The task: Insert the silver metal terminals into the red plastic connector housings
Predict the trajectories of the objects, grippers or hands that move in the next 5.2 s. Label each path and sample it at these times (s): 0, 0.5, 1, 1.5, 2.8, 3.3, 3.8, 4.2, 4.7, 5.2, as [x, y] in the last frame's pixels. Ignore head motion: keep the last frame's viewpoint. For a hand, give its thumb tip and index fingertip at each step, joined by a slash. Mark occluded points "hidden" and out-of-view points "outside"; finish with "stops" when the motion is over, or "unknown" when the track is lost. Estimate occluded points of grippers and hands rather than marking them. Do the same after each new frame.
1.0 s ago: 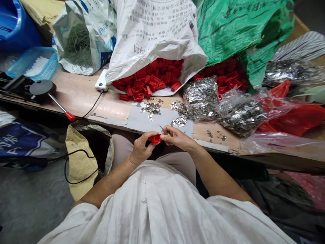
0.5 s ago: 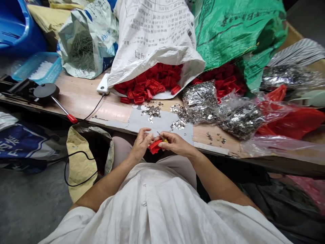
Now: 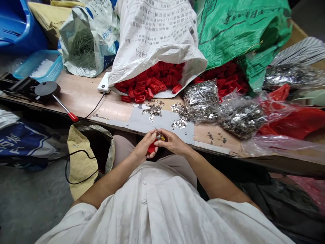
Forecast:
red plastic connector housing: [151, 148] [150, 142] [151, 141] [151, 141] [145, 135] [155, 129] [158, 130] stops
small yellow-handled screwdriver: [160, 134] [157, 138] [157, 138] [156, 137] [157, 119] [163, 121] [165, 121] [160, 124] [165, 126] [161, 131]
small silver metal terminal: hidden hidden hidden hidden [153, 122] [158, 125] [160, 125] hidden hidden hidden
left hand: [156, 133]/[159, 135] [150, 131]/[154, 138] [151, 131]/[154, 138] [151, 130]/[153, 137] [151, 134]/[145, 131] [156, 132]/[156, 128] [159, 134]/[159, 128] [159, 134]/[158, 128] [156, 136]/[161, 130] [155, 135]/[159, 132]
right hand: [156, 140]/[155, 139] [158, 139]/[159, 146] [158, 139]/[159, 145] [157, 138]/[158, 143] [154, 122]/[154, 121] [159, 125]/[159, 125] [163, 125]/[160, 123] [162, 126]/[159, 126] [163, 128]/[162, 128] [162, 131]/[162, 135]

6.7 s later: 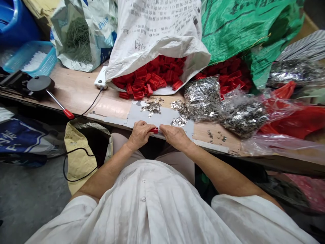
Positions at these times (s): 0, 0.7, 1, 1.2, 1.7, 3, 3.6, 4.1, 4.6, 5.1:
red plastic connector housing: [154, 130] [150, 129] [115, 130] [102, 139] hidden hidden hidden hidden hidden hidden
red plastic connector housing: hidden hidden hidden hidden hidden [149, 126] [148, 129] [152, 130] [156, 137] [156, 140]
small yellow-handled screwdriver: [159, 128] [172, 118] [173, 111] [165, 103] [163, 102] [175, 121] [174, 121] [175, 120] [178, 121] [171, 129]
small silver metal terminal: hidden hidden hidden hidden hidden hidden hidden hidden [169, 124] [160, 133]
left hand: [153, 132]/[156, 127] [149, 133]/[157, 129] [114, 133]/[118, 125] [102, 141]/[102, 132] [128, 117]/[127, 107] [147, 126]/[145, 126] [150, 131]/[145, 122] [154, 136]/[149, 125] [154, 133]/[156, 126] [156, 135]/[156, 135]
right hand: [162, 130]/[161, 132] [170, 120]/[169, 122] [170, 113]/[169, 114] [165, 106]/[163, 103] [163, 104]/[163, 103] [174, 124]/[173, 123] [173, 124]/[172, 123] [175, 124]/[171, 122] [171, 125]/[172, 125] [161, 133]/[163, 134]

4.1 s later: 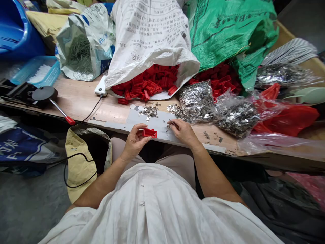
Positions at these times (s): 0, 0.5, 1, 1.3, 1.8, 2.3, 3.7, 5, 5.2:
red plastic connector housing: [150, 133] [154, 139] [153, 142] [155, 142] [154, 143] [154, 144] [148, 143] [149, 149] [150, 148]
small yellow-handled screwdriver: [172, 123] [174, 123] [168, 131] [168, 133] [168, 133] [167, 135] [155, 140] [156, 144] [157, 144]
small silver metal terminal: hidden [166, 126] [158, 135] [157, 136] [158, 136] [157, 138] hidden hidden hidden
left hand: [152, 138]/[147, 128] [151, 136]/[154, 128] [153, 137]/[154, 137] [155, 137]/[155, 138] [155, 137]/[155, 139] [154, 137]/[156, 139] [147, 131]/[152, 138] [151, 135]/[154, 142] [151, 135]/[154, 142]
right hand: [172, 126]/[168, 125] [168, 127]/[169, 127] [159, 135]/[161, 136] [159, 136]/[161, 137] [159, 137]/[161, 137] [159, 138]/[160, 139] [157, 142]/[156, 146] [155, 144]/[158, 153] [155, 143]/[158, 152]

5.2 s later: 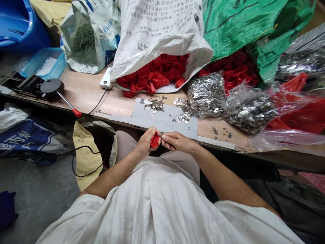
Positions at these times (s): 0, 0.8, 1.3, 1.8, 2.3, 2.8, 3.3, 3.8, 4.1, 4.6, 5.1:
red plastic connector housing: [155, 141] [155, 139] [153, 134] [153, 126] [156, 122] stops
small yellow-handled screwdriver: [162, 138] [162, 136] [171, 112] [171, 110] [169, 115] [168, 116] [175, 112] [238, 127] [224, 116] [157, 110] [163, 111]
small silver metal terminal: hidden hidden hidden hidden [162, 118] [160, 119] [166, 115] [230, 130] hidden hidden hidden
left hand: [156, 128]/[159, 135] [154, 127]/[157, 134] [155, 126]/[155, 128] [159, 129]/[156, 118] [157, 124]/[158, 120] stops
right hand: [161, 136]/[163, 145] [162, 135]/[165, 144] [169, 115]/[171, 115] [169, 114]/[167, 115] [164, 117]/[165, 119] [163, 118]/[163, 119] [170, 114]/[170, 116] [233, 128]/[231, 128] [215, 115]/[213, 116] [156, 113]/[154, 112] [162, 114]/[160, 113]

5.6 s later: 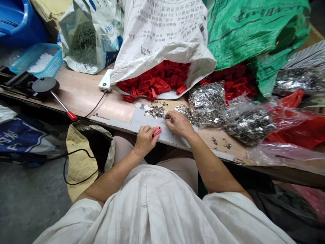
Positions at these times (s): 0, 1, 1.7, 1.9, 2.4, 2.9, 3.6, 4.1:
small yellow-handled screwdriver: [169, 117] [168, 120] [167, 119] [168, 119] [172, 120] [169, 122] [169, 128] [164, 131]
left hand: [159, 135]/[158, 128] [159, 135]/[158, 128] [159, 135]/[158, 128] [159, 134]/[158, 128] [164, 139]/[161, 130] [165, 139]/[161, 130] [158, 136]/[163, 131] [156, 135]/[162, 131]
right hand: [169, 121]/[165, 119] [167, 123]/[166, 122] [167, 122]/[166, 121] [170, 122]/[166, 121] [164, 124]/[165, 123] [165, 125]/[164, 125] [169, 129]/[165, 128] [164, 132]/[164, 135]

